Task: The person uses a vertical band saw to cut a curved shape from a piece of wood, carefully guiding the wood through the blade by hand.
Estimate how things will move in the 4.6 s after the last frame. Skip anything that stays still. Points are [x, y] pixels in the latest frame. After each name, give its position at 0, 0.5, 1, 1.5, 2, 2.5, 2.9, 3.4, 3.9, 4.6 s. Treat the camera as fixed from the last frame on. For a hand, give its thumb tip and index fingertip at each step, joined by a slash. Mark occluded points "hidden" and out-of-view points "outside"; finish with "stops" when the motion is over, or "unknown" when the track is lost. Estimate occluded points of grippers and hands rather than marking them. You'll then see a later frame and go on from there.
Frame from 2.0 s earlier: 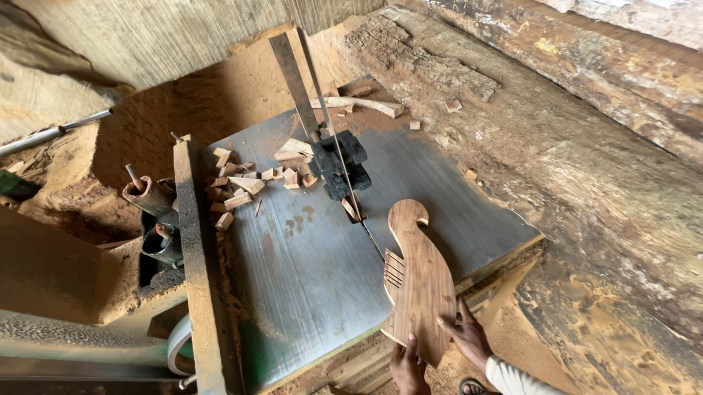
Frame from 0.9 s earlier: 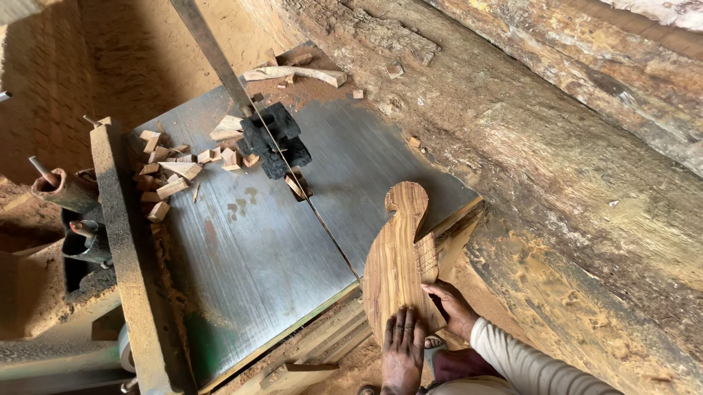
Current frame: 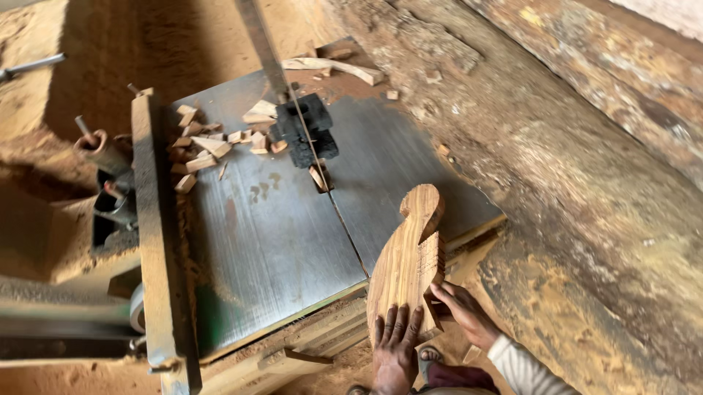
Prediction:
bird-shaped wooden workpiece: [408, 267] [404, 256] [387, 258] [385, 268] [384, 269] [383, 250] [370, 232] [361, 232] [356, 229] [360, 206]
left hand: [415, 334]/[418, 306] [398, 331]/[394, 286] [387, 340]/[367, 292] [389, 334]/[370, 314] [365, 321]/[373, 317] [358, 305]/[372, 324] [312, 263]/[316, 269] [291, 203]/[295, 193] [275, 188]/[269, 173] [356, 246]/[344, 233]
right hand: [435, 286]/[434, 279] [522, 204]/[532, 154] [534, 161]/[566, 88] [509, 220]/[557, 146] [387, 348]/[394, 280] [392, 332]/[390, 273] [385, 307]/[382, 252] [381, 290]/[369, 241] [376, 293]/[368, 243] [368, 270]/[367, 224]

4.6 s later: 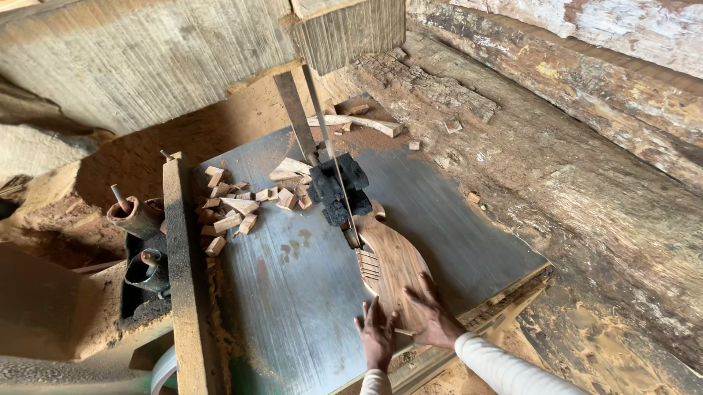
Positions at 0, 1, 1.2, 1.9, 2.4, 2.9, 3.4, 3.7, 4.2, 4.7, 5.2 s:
bird-shaped wooden workpiece: [392, 267] [386, 268] [385, 268] [380, 268] stops
left hand: [393, 311]/[376, 297] [383, 310]/[365, 296] [378, 310]/[362, 297] [374, 308]/[359, 295] [374, 308]/[358, 297] [375, 307]/[359, 296] [375, 308]/[359, 296] [375, 307]/[359, 296] [372, 304]/[357, 293] [372, 303]/[356, 292] [393, 328]/[358, 298]
right hand: [411, 338]/[405, 288] [405, 334]/[397, 283] [402, 339]/[396, 286] [394, 337]/[390, 284] [393, 331]/[388, 284] [394, 332]/[389, 283] [393, 333]/[390, 282] [390, 333]/[387, 280] [393, 330]/[388, 280] stops

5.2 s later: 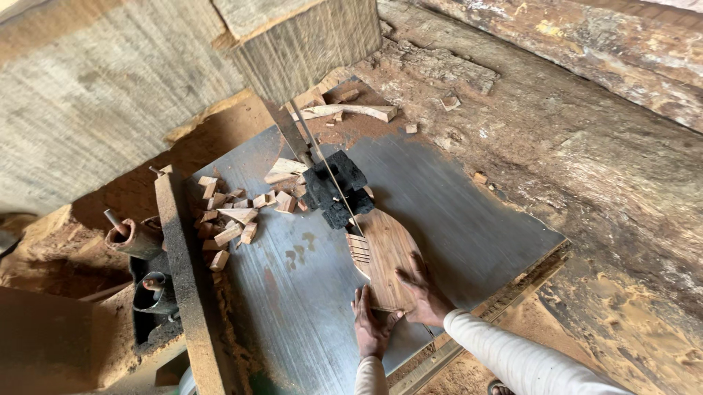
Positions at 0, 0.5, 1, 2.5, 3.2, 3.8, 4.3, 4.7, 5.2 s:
left hand: [405, 316]/[369, 288] [405, 311]/[368, 286] [404, 310]/[367, 286] [404, 310]/[367, 286] [404, 308]/[368, 285] [404, 306]/[368, 284] [404, 305]/[369, 286] stops

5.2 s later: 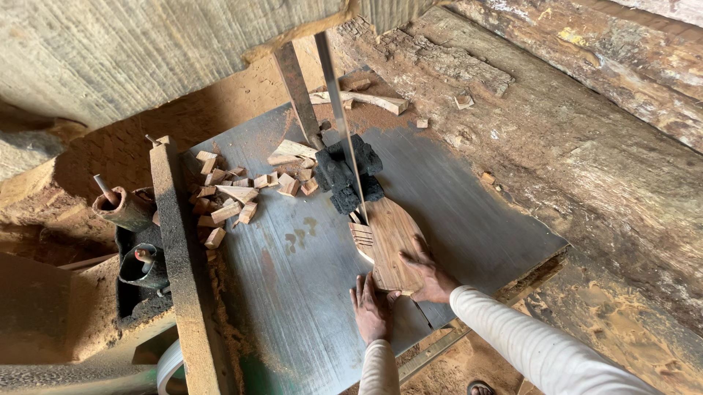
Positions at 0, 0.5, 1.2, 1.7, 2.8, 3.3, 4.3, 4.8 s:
left hand: [401, 291]/[369, 273] [399, 287]/[370, 271] [399, 283]/[373, 269] [391, 279]/[373, 265] [390, 280]/[383, 270] [392, 279]/[375, 266] [375, 289]/[379, 267] [385, 282]/[377, 267]
right hand: [412, 298]/[400, 252] [413, 296]/[400, 250] [414, 290]/[398, 246] [417, 287]/[400, 245] [418, 285]/[400, 242] [419, 284]/[400, 241] [422, 280]/[400, 241] [422, 279]/[399, 239]

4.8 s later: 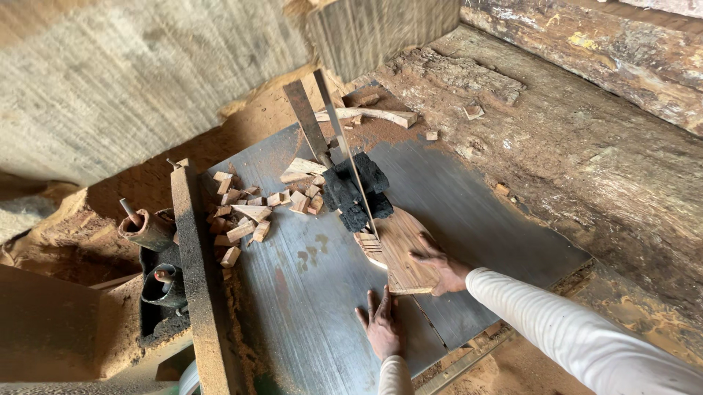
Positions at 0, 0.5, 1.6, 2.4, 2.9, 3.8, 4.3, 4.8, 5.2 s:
left hand: [393, 299]/[386, 283] [396, 298]/[388, 283] [397, 299]/[386, 280] [396, 301]/[389, 281] [386, 300]/[379, 280] [360, 250]/[355, 244] [362, 250]/[357, 238] [348, 233]/[349, 233] [355, 235]/[349, 227]

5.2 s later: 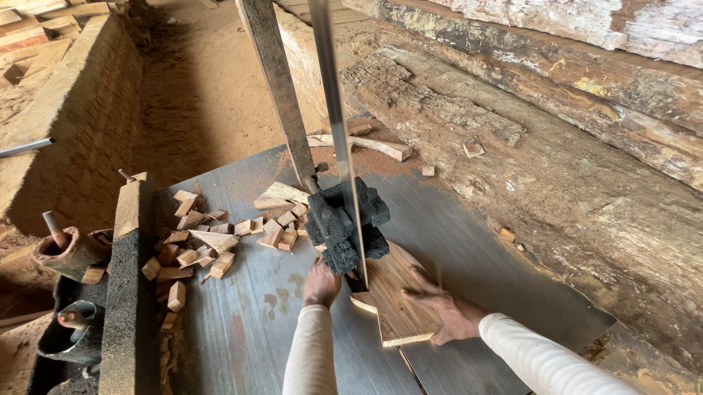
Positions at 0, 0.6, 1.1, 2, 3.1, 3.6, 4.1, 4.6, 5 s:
left hand: [337, 269]/[331, 260] [306, 294]/[293, 291] [403, 339]/[398, 326] [405, 337]/[383, 324] [417, 341]/[392, 326] [407, 337]/[386, 324] [404, 334]/[381, 321] stops
right hand: [430, 348]/[401, 292] [434, 349]/[403, 294] [423, 344]/[421, 296] [425, 337]/[426, 292] [435, 342]/[433, 296] [428, 341]/[429, 295] stops

